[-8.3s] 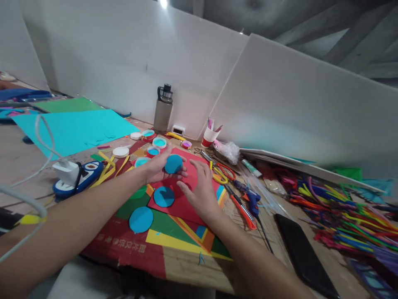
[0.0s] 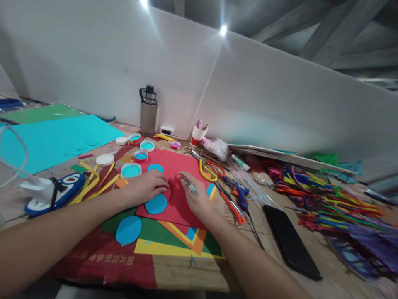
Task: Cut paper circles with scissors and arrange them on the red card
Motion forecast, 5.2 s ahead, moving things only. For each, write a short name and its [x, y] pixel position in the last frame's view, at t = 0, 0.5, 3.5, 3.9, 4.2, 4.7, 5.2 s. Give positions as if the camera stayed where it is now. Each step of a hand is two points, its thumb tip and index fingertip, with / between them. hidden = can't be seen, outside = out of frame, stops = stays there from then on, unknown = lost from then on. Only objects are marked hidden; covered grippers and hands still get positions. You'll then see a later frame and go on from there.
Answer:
clear pen with blue end: [190, 186] [177, 187] [179, 190] [195, 173] [197, 175] [196, 176] [195, 177]
right hand: [182, 179]/[176, 175] [176, 182]/[170, 172] [173, 185]/[174, 176] [183, 166]/[179, 166] [188, 169]/[182, 171] stops

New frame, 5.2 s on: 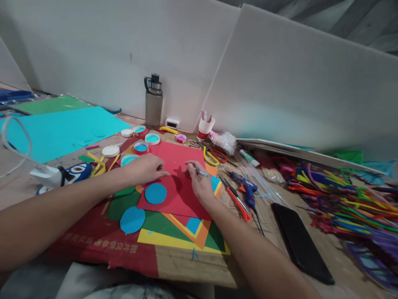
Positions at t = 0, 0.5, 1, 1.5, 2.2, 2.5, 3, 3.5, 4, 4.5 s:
clear pen with blue end: [199, 171] [204, 170] [207, 168] [205, 167] [208, 166] [198, 169] [189, 174] stops
red card sheet: [177, 179] [177, 179] [177, 179] [177, 179] [180, 174] [178, 173] stops
left hand: [169, 176]/[158, 176] [163, 177]/[151, 174] [167, 174]/[156, 173] [167, 174]/[156, 172] [163, 178]/[160, 174] [158, 194]/[164, 178] [157, 200]/[165, 179] [160, 190]/[163, 181] [156, 191]/[161, 181] [156, 192]/[161, 181]
right hand: [190, 163]/[185, 165] [196, 164]/[192, 167] [201, 160]/[197, 161] [197, 161]/[193, 164] [199, 158]/[194, 159] [189, 162]/[180, 167] [180, 170]/[179, 173] [180, 169]/[179, 176] [180, 170]/[178, 177] [176, 174]/[177, 178]

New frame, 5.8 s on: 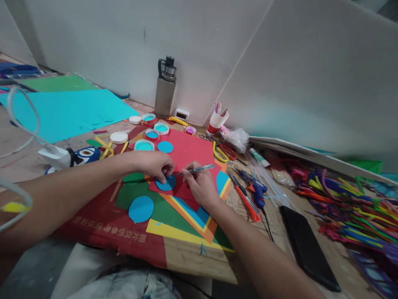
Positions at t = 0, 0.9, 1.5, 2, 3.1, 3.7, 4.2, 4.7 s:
clear pen with blue end: [197, 169] [195, 170] [194, 171] [193, 172] [194, 176] [194, 178] [192, 182] [189, 185]
right hand: [182, 168]/[184, 175] [181, 169]/[183, 175] [181, 170]/[182, 175] [180, 171]/[181, 176] [180, 175]/[181, 179] [180, 178]/[181, 183] [177, 182]/[180, 188] [173, 185]/[175, 192]

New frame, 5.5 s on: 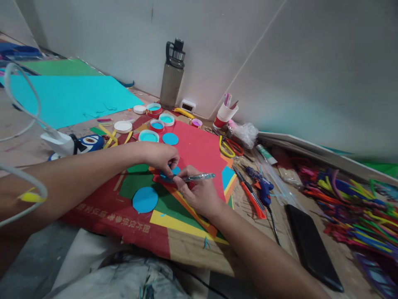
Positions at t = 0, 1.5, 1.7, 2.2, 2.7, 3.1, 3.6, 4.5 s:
clear pen with blue end: [196, 177] [200, 174] [202, 173] [184, 177] [175, 176] [180, 179] [193, 178] [204, 171]
right hand: [176, 177]/[177, 183] [183, 174]/[186, 181] [183, 172]/[185, 181] [165, 176]/[166, 180] [160, 175]/[163, 179] [163, 179]/[165, 182] [174, 179]/[175, 184] [189, 163]/[187, 163]

